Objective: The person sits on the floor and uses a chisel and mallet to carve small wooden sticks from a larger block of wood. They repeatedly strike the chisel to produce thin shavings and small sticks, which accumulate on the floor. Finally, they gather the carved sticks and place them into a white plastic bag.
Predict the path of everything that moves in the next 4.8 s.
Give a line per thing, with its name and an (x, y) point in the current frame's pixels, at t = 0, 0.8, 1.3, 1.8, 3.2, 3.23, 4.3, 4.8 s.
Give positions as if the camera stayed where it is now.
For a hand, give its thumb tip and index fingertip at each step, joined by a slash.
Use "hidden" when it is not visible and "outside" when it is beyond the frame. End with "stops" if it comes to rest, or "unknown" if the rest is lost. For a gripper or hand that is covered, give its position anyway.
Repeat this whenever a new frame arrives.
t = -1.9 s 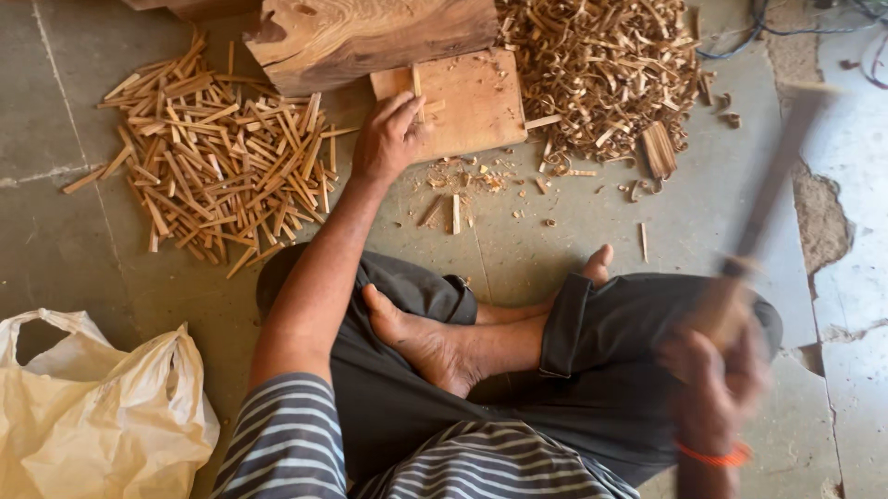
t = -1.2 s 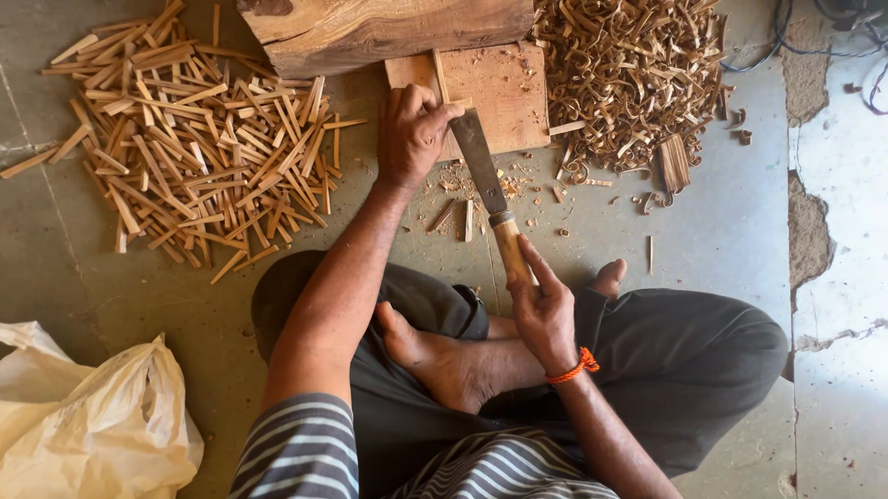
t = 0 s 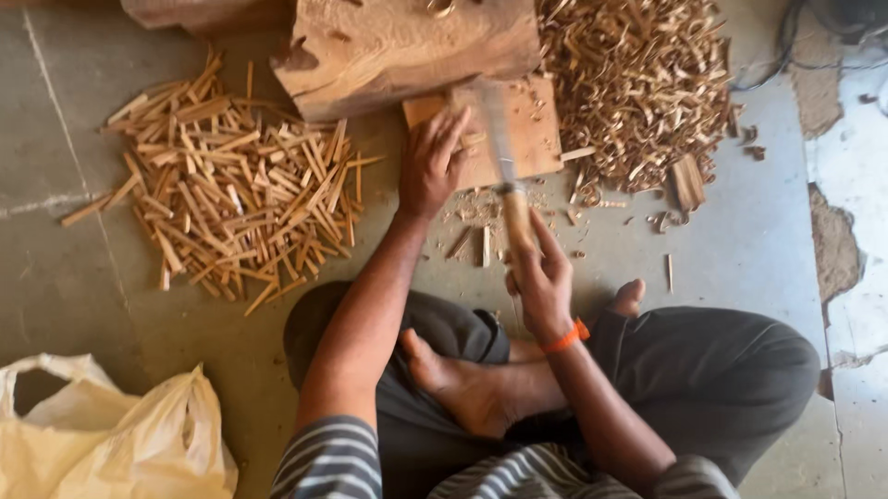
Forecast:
flat-bladed knife with wooden handle: (509, 180) (531, 218) (512, 225) (486, 174) (540, 223) (541, 223) (511, 215) (497, 208)
left hand: (467, 155)/(468, 124) (465, 149)/(454, 124) (462, 140)/(462, 119) (461, 144)/(472, 123) (471, 140)/(458, 124) (471, 141)/(458, 124) (464, 135)/(470, 133) (460, 135)/(474, 126)
right hand: (523, 244)/(530, 211) (543, 288)/(556, 248) (527, 290)/(539, 252) (500, 235)/(510, 201) (550, 293)/(564, 257) (550, 293)/(564, 257) (524, 281)/(535, 243) (512, 269)/(521, 231)

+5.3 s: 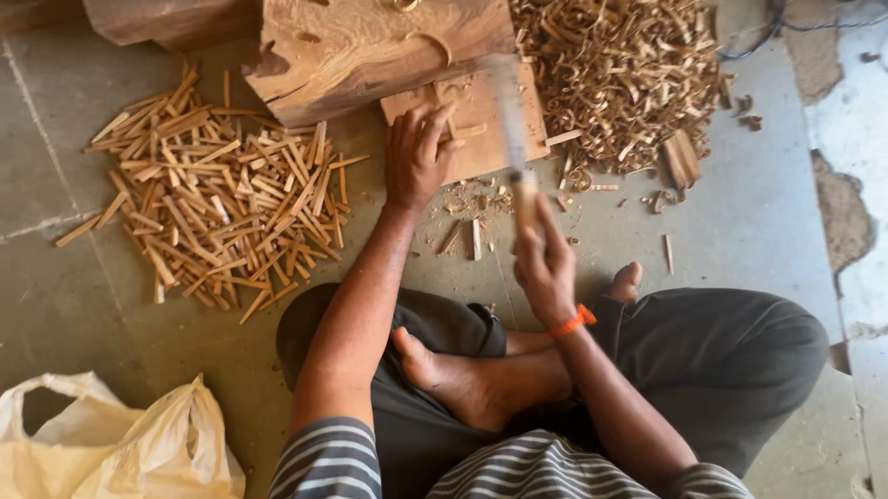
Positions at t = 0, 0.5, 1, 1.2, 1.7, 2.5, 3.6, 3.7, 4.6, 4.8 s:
flat-bladed knife with wooden handle: (519, 164) (518, 215) (488, 184) (506, 219) (492, 166) (498, 208) (686, 223) (746, 190) hidden hidden
left hand: (458, 140)/(452, 107) (462, 143)/(453, 125) (457, 141)/(463, 132) (459, 142)/(465, 137) (458, 144)/(459, 126) (455, 130)/(460, 127) (269, 207)/(252, 181) (247, 286)/(241, 272) outside/(404, 491) outside/(407, 490)
right hand: (527, 235)/(539, 200) (538, 286)/(545, 247) (506, 252)/(515, 214) (523, 285)/(530, 240) (507, 235)/(515, 196) (512, 267)/(520, 227) (664, 307)/(704, 292) (755, 299)/(811, 279) outside/(401, 427) outside/(453, 417)

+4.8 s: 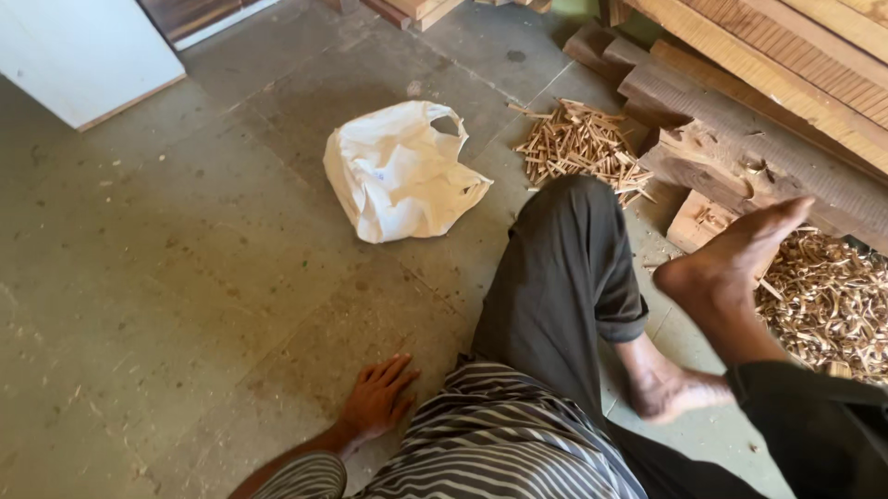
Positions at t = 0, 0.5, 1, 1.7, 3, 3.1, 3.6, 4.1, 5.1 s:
white plastic bag: (402, 173) (402, 173) (402, 173) (402, 173) (362, 77) (361, 80) (368, 69) (373, 70) (406, 77)
handful of wooden sticks: hidden hidden hidden hidden (542, 138) (538, 136) (527, 102) (492, 103) (423, 106)
left hand: (410, 399)/(414, 370) (399, 389)/(400, 362) (412, 393)/(417, 363) (387, 165)/(365, 135) (324, 95)/(337, 81) (313, 92)/(331, 80) (365, 86)/(378, 81) (386, 91)/(397, 86) (410, 119)/(411, 89)
right hand: (708, 255)/(650, 232) (703, 274)/(654, 250) (688, 246)/(653, 231) (559, 206)/(588, 165) (514, 172)/(522, 139) (517, 170)/(524, 139) (528, 132)/(530, 98) (415, 143)/(413, 134) (508, 138)/(510, 101)

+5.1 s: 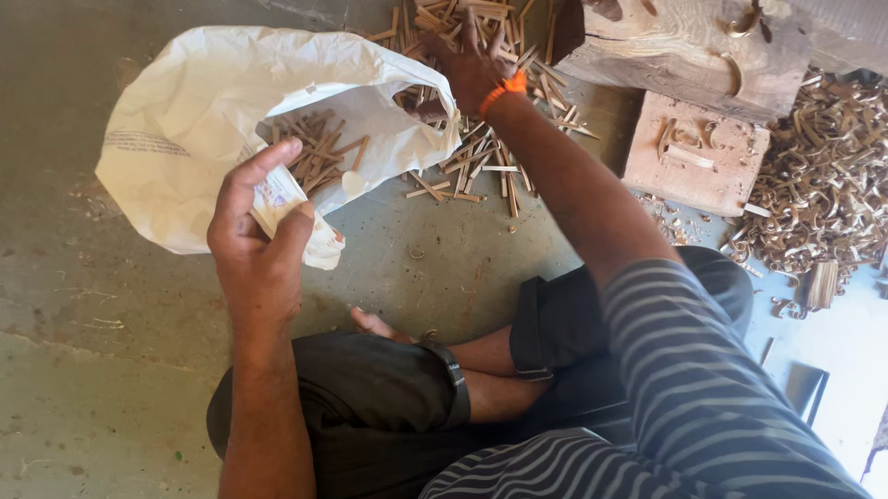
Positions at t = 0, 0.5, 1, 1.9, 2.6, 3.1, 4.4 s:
white plastic bag: (271, 136) (251, 144) (232, 143) (201, 144) (306, 183) (344, 182) (265, 186)
handful of wooden sticks: (465, 30) (465, 50) (465, 32) (304, 128) (327, 170) stops
left hand: (308, 205)/(288, 146) (314, 207)/(297, 146) (296, 219)/(263, 139) (282, 227)/(221, 126) (222, 201)/(183, 180) (474, 193)/(454, 153) (283, 217)/(252, 131)
right hand: (437, 99)/(425, 33) (437, 93)/(425, 53) (470, 70)/(474, 13) (286, 148)/(282, 124) (505, 177)/(499, 168) (769, 208)/(764, 186) (458, 170)/(456, 121)

